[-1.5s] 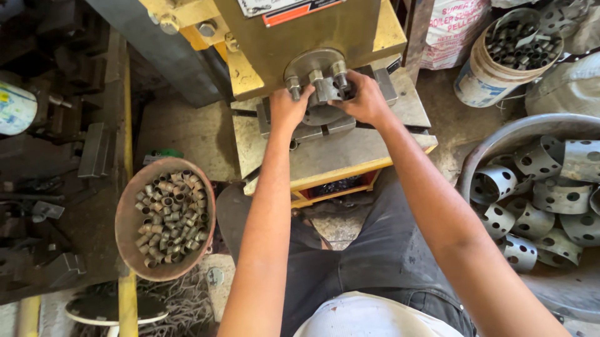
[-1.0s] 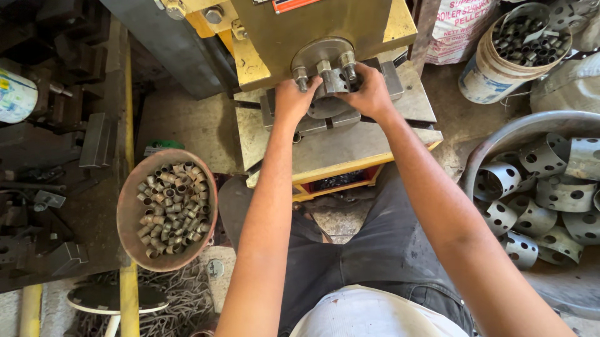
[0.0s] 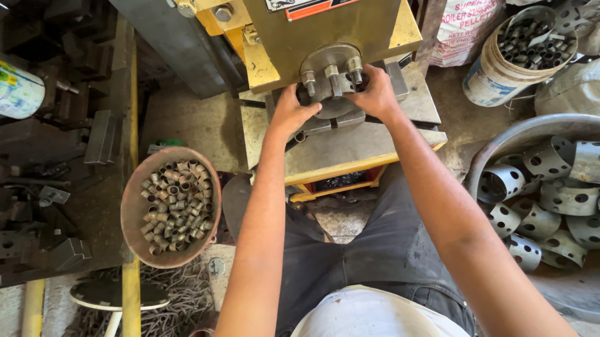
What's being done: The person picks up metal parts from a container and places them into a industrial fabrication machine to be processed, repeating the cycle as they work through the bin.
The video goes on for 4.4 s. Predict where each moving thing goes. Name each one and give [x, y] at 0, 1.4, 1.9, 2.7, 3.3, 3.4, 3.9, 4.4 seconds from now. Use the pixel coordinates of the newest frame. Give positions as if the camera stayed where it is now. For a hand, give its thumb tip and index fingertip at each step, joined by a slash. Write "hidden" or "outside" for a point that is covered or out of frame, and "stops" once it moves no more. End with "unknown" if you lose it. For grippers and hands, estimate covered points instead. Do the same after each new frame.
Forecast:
perforated steel cylinder: [334, 92] outside hidden hidden hidden hidden hidden hidden
perforated steel cylinder: [569, 198] [569, 198] [569, 198] [559, 190] [372, 193] [346, 196] [344, 175] [364, 136]
left hand: [319, 106]/[301, 74] [347, 197]/[352, 180] [355, 193]/[360, 180] [345, 192]/[346, 179] [363, 207]/[346, 163] [341, 197]/[331, 165] [308, 208]/[283, 190] [206, 214]/[195, 211]
right hand: [345, 94]/[355, 81] outside outside [539, 209]/[546, 197] [390, 208]/[389, 204] [364, 211]/[363, 201] [360, 174]/[364, 148] [381, 146]/[393, 112]

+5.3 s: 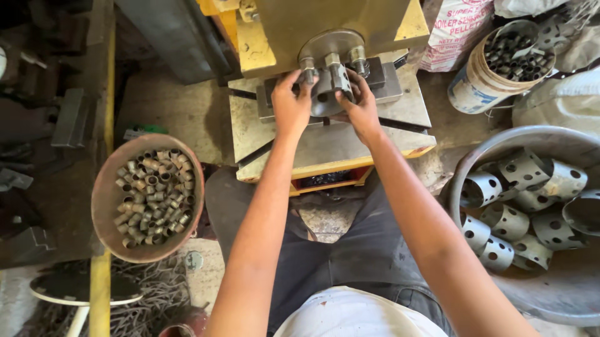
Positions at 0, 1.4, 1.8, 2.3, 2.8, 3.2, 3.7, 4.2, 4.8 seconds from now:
perforated steel cylinder: [330, 92] [335, 93] [337, 90] [329, 91] [330, 90] [328, 91] [328, 99] [338, 142] [336, 99]
left hand: [317, 78]/[307, 71] [324, 76]/[311, 80] [328, 76]/[314, 80] [316, 90]/[303, 69] [315, 101]/[299, 69] [314, 102]/[299, 70] [312, 121]/[283, 84] [206, 184]/[190, 175] [200, 205]/[183, 201]
right hand: [336, 95]/[345, 71] [338, 94]/[347, 72] [334, 90]/[346, 72] [332, 91]/[342, 74] [336, 90]/[343, 73] [338, 90]/[343, 75] [330, 120]/[350, 78] [348, 152]/[349, 134] [348, 111]/[358, 85]

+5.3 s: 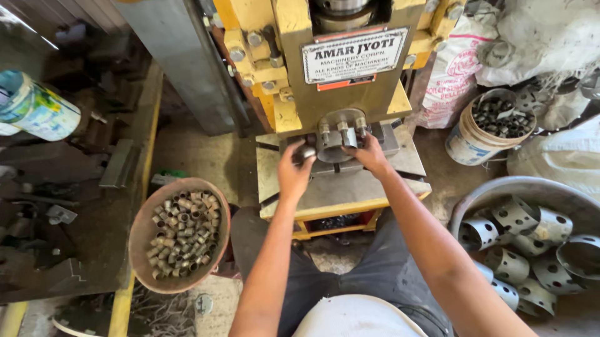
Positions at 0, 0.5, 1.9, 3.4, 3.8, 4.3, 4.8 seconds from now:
perforated steel cylinder: [337, 145] [344, 143] [340, 144] [345, 144] [336, 160] [336, 202] [345, 147]
left hand: [314, 159]/[304, 143] [336, 132]/[326, 136] [336, 136]/[324, 124] [336, 149]/[325, 126] [330, 178]/[305, 156] [211, 252]/[202, 249] [239, 225]/[232, 220]
right hand: [343, 147]/[348, 137] [346, 150]/[355, 127] [349, 144]/[356, 132] [353, 144]/[359, 133] [343, 181]/[351, 153] [346, 211]/[352, 190] [354, 155]/[364, 135]

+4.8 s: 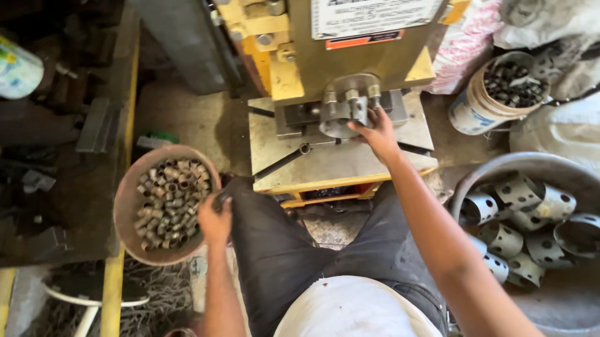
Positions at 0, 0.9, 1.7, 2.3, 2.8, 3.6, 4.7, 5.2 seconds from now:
perforated steel cylinder: [343, 116] [344, 115] [340, 114] [340, 114] [337, 114] [341, 114] [313, 181] [350, 117]
left hand: [229, 198]/[221, 193] [332, 103]/[322, 98] [333, 103]/[319, 98] [335, 102]/[324, 98] [295, 109]/[286, 97] [266, 143]/[261, 121] [206, 197]/[192, 189] [204, 207]/[186, 202]
right hand: [353, 126]/[364, 104] [348, 119]/[357, 94] [350, 112]/[360, 99] [351, 112]/[356, 99] [351, 111]/[357, 101] [357, 111]/[357, 99] [329, 192]/[328, 161] [364, 137]/[374, 103]

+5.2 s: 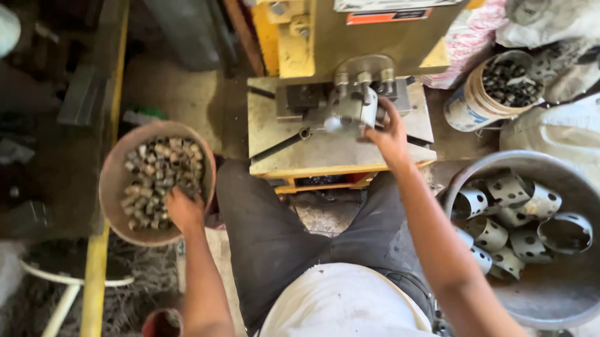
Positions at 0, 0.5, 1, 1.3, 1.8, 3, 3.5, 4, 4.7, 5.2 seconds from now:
perforated steel cylinder: [352, 110] [343, 100] [355, 99] [350, 102] [347, 101] [344, 101] [341, 99] [341, 99] [349, 108] [353, 136]
small metal bushing: [186, 192] [274, 135] hidden hidden hidden hidden hidden hidden hidden hidden
left hand: [195, 193]/[177, 187] [287, 136]/[267, 125] [346, 88]/[334, 85] [339, 89]/[331, 81] [336, 86]/[325, 89] [326, 86]/[319, 74] [295, 114]/[290, 90] [313, 119]/[303, 90] [328, 117]/[317, 92] [331, 146]/[318, 123]
right hand: [364, 133]/[378, 98] [358, 110]/[364, 85] [356, 109]/[367, 82] [356, 109]/[368, 80] [354, 105]/[366, 80] [355, 102]/[360, 83] [356, 103]/[362, 84] [356, 100]/[361, 86] [365, 113]/[374, 92] [368, 151]/[390, 116]

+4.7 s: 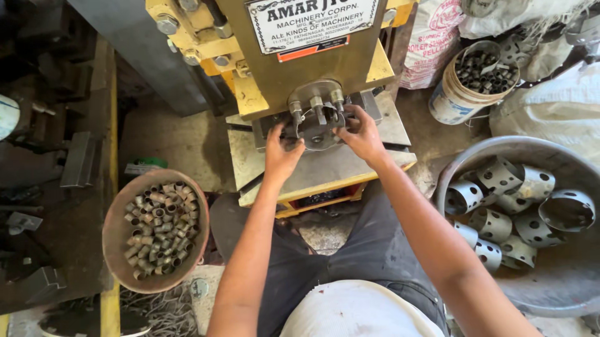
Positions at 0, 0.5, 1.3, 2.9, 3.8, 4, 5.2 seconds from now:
perforated steel cylinder: [320, 128] [329, 154] outside hidden hidden hidden hidden
perforated steel cylinder: hidden hidden hidden hidden [289, 230] [298, 218] [322, 118]
left hand: [302, 141]/[288, 119] [311, 167]/[295, 147] [316, 218]/[317, 208] [320, 223]/[328, 219] [260, 254]/[248, 226] [201, 237]/[190, 234] [295, 121]/[289, 114]
right hand: [336, 131]/[341, 109] [345, 166]/[359, 129] outside unknown

